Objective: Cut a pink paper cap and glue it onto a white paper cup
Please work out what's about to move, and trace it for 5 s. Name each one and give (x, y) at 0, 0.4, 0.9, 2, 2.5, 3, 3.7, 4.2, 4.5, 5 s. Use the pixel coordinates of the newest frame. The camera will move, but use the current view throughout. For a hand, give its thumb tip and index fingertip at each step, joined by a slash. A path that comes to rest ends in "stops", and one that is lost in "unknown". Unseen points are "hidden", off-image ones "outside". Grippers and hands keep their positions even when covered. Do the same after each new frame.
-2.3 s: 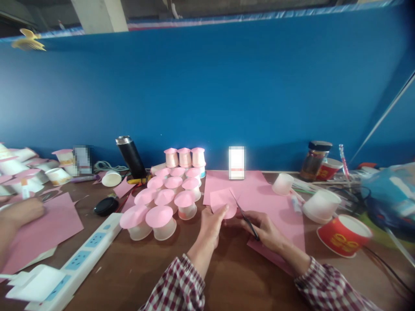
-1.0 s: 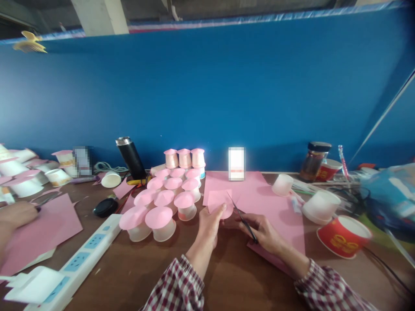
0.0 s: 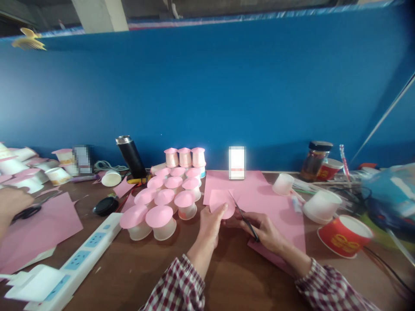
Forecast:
rounded pink paper cutout: (222, 203) (222, 203) (221, 202) (211, 197) (222, 197) (222, 199) (223, 201) (223, 201) (225, 202) (222, 199)
black-handled scissors: (245, 219) (245, 219) (245, 220) (249, 213) (253, 206) stops
left hand: (228, 203)/(226, 205) (228, 202)/(226, 205) (227, 202)/(225, 205) (219, 199)/(213, 199) (228, 204)/(223, 204) (228, 204)/(225, 205) (229, 206)/(225, 208) (228, 206)/(225, 207) (228, 207)/(226, 208) (226, 204)/(224, 206)
right hand: (240, 222)/(234, 221) (241, 222)/(234, 221) (240, 222)/(233, 219) (245, 212)/(239, 215) (249, 202)/(246, 213) (250, 204)/(247, 214) (250, 206)/(244, 211) (250, 206)/(247, 216) (249, 206)/(245, 213) (248, 208)/(246, 217)

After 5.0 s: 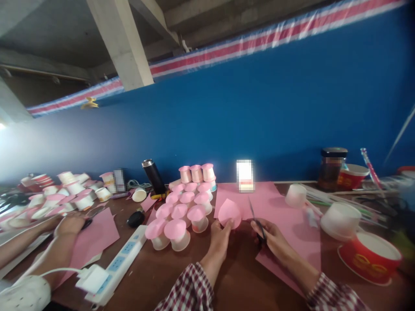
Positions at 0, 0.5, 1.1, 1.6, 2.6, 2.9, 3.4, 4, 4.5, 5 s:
rounded pink paper cutout: (230, 213) (229, 214) (224, 211) (220, 210) (225, 213) (227, 215) (230, 216) stops
black-handled scissors: (257, 223) (256, 222) (251, 231) (247, 237) (249, 235) (247, 235) (248, 233) stops
left hand: (233, 218)/(233, 220) (231, 217)/(233, 218) (227, 214)/(228, 216) (224, 213)/(223, 212) (230, 216)/(230, 217) (232, 217)/(232, 219) (235, 219)/(236, 221) stops
right hand: (252, 222)/(252, 231) (251, 224)/(252, 234) (246, 233)/(243, 231) (242, 240)/(239, 241) (243, 236)/(240, 235) (241, 237)/(238, 233) (243, 235)/(237, 230) (243, 236)/(238, 233) (244, 234)/(239, 234) (244, 234)/(238, 230)

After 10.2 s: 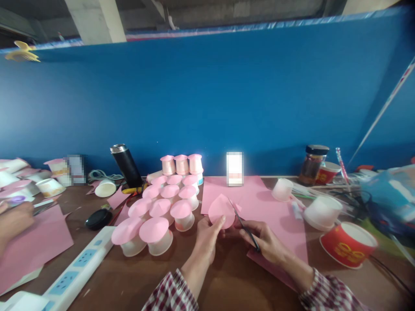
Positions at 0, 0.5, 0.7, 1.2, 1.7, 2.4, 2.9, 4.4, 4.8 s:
left hand: (227, 215)/(224, 219) (226, 214)/(225, 220) (227, 215)/(226, 220) (227, 215)/(226, 221) (227, 215)/(225, 220) (225, 214)/(223, 219) (227, 215)/(226, 221) (209, 208)/(224, 217) (229, 216)/(230, 220)
right hand: (240, 230)/(230, 225) (240, 229)/(230, 227) (240, 230)/(230, 226) (240, 230)/(231, 228) (241, 230)/(231, 227) (240, 230)/(232, 229) (241, 230)/(239, 236) stops

